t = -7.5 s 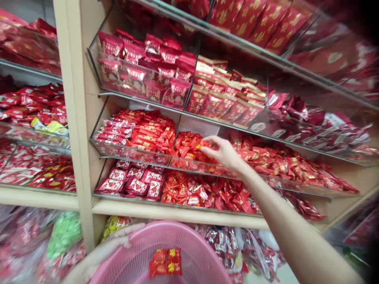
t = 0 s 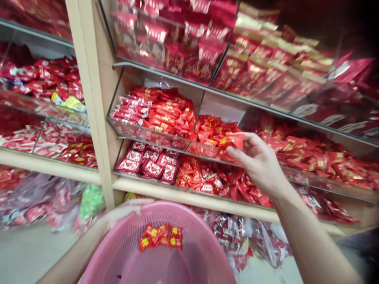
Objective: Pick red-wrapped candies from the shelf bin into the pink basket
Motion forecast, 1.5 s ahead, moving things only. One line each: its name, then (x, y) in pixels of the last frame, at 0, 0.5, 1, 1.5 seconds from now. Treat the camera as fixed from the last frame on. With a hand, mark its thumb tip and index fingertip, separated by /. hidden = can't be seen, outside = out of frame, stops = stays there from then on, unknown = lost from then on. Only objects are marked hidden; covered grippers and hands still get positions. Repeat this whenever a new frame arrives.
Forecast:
red-wrapped candy: (232, 144) (174, 226) (173, 227) (169, 234)
right hand: (225, 151)/(227, 141) (178, 233)/(173, 224) (181, 229)/(174, 220) (177, 242)/(166, 230)

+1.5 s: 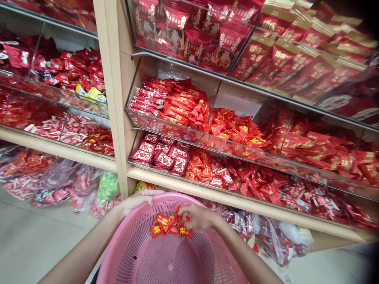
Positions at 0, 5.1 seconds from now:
right hand: (187, 227)/(177, 217) (230, 133)/(241, 126)

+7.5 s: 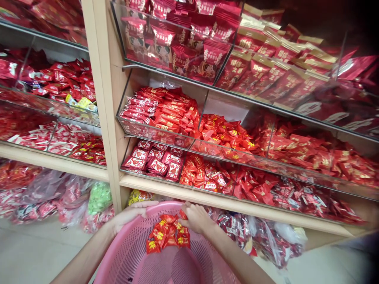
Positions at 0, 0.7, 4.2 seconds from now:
handful of red-wrapped candies: (183, 215) (185, 223) hidden
right hand: (179, 221)/(182, 213) (181, 233)/(186, 227) (225, 137)/(235, 119)

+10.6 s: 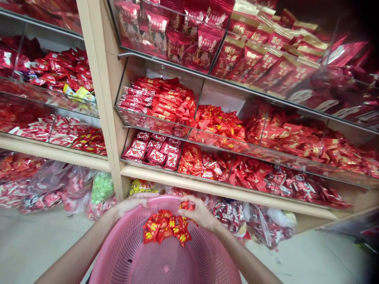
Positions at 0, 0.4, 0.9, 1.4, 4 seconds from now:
handful of red-wrapped candies: (187, 206) (179, 207) (184, 216) hidden hidden
right hand: (179, 211)/(179, 201) (173, 215)/(173, 203) (179, 223)/(177, 213) unknown

